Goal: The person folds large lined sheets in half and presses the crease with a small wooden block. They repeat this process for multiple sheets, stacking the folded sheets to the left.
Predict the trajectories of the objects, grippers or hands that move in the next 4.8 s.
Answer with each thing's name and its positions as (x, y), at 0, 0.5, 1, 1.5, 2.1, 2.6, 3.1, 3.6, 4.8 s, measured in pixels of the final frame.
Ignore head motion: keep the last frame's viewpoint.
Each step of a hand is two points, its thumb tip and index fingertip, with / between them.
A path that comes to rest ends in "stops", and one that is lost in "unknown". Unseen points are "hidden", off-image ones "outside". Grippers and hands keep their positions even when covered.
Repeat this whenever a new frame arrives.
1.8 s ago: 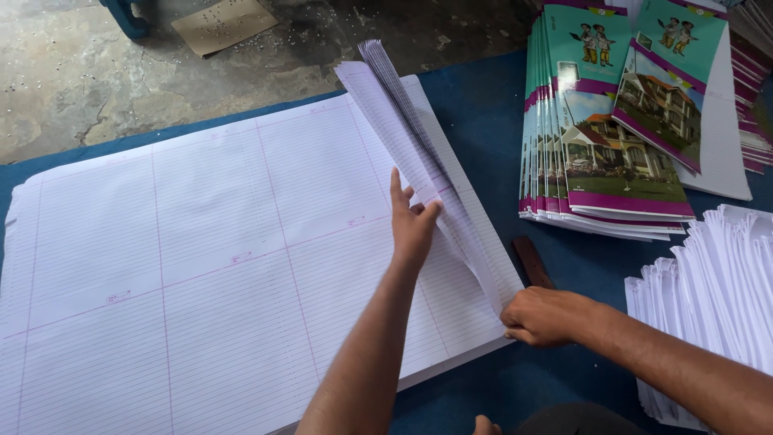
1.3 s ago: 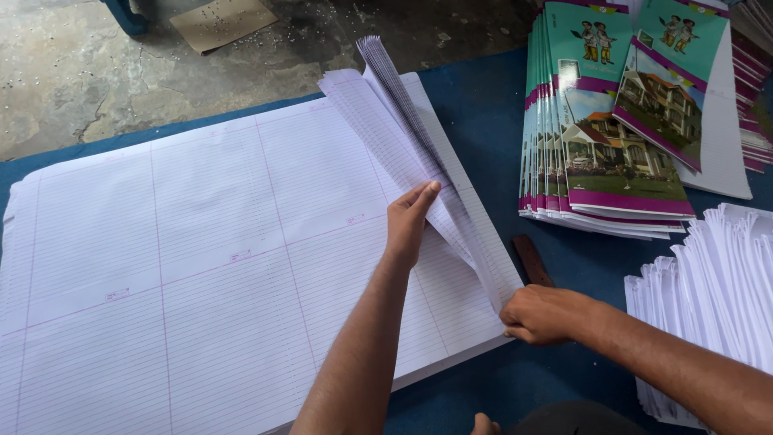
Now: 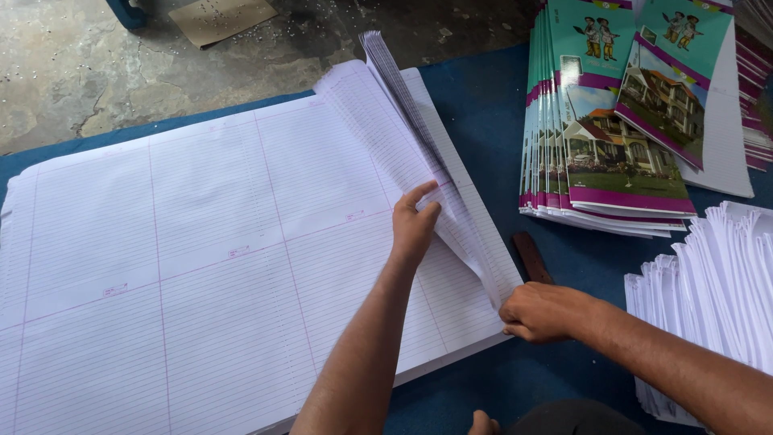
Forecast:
bunch of large lined sheets: (239, 255) (242, 256) (243, 256) (242, 256) (238, 259) (240, 257) (237, 257) (236, 260) (217, 266)
left hand: (436, 203)/(430, 178) (435, 189)/(437, 186) (434, 189)/(439, 190) (429, 191)/(436, 200) (425, 189)/(417, 175) (427, 190)/(424, 183) (444, 186)/(443, 195) (356, 211)/(357, 218) (75, 312)/(67, 315)
right hand: (505, 334)/(521, 337) (507, 336)/(523, 338) (507, 334)/(523, 338) (501, 306)/(534, 307) (462, 207)/(467, 212) (493, 222)/(495, 229) (467, 217)/(478, 226) (359, 252)/(381, 254) (259, 302)/(271, 240)

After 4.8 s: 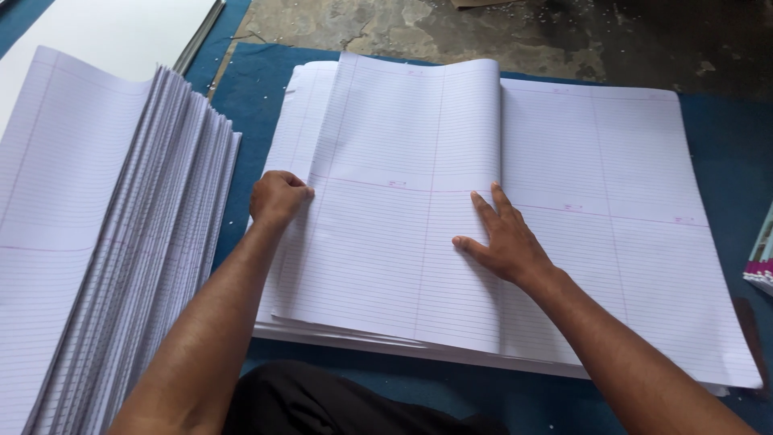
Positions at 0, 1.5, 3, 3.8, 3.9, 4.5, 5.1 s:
bunch of large lined sheets: (425, 199) (390, 193) (396, 199) (379, 202) stops
small dark wooden block: (751, 336) (751, 336) (751, 336) (751, 336) (751, 336) (751, 336) (769, 367)
left hand: (311, 192)/(303, 192) (279, 191)/(264, 178) (427, 246)/(412, 197) (420, 251)/(414, 196) (417, 252)/(413, 195) (408, 252)/(423, 183) (413, 252)/(425, 183)
right hand: (454, 243)/(477, 196) (457, 208)/(489, 178) (449, 221)/(481, 176) (607, 251)/(627, 222) (639, 261)/(651, 234) (711, 333)/(730, 336) (713, 346)/(736, 360)

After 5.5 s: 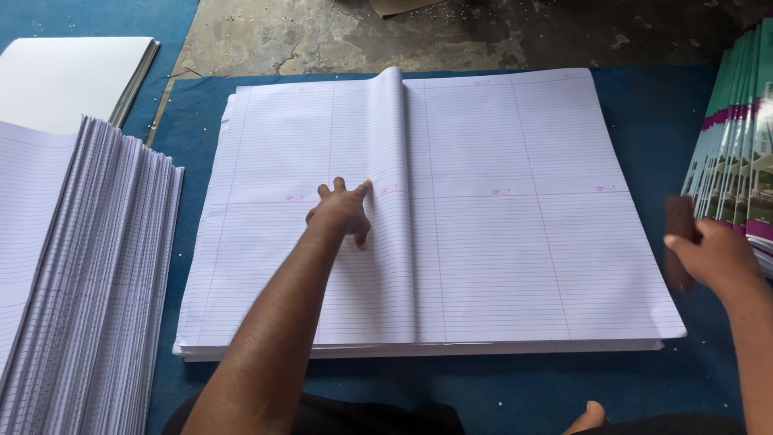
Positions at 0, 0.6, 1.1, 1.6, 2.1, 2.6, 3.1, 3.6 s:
small dark wooden block: (680, 242) (424, 225) (401, 242) (402, 155) (401, 104) (402, 81) (396, 122) (402, 189)
left hand: (363, 246)/(368, 182) (366, 249)/(371, 184) (367, 248)/(371, 185) (370, 248)/(376, 185) (367, 251)/(375, 187) (362, 244)/(373, 185) (364, 250)/(368, 187) (366, 248)/(353, 214)
right hand: (670, 240)/(689, 237) (444, 230)/(421, 210) (424, 257)/(404, 240) (428, 176)/(415, 153) (421, 124)/(416, 102) (420, 100)/(423, 78) (414, 145)/(406, 122) (424, 199)/(406, 178)

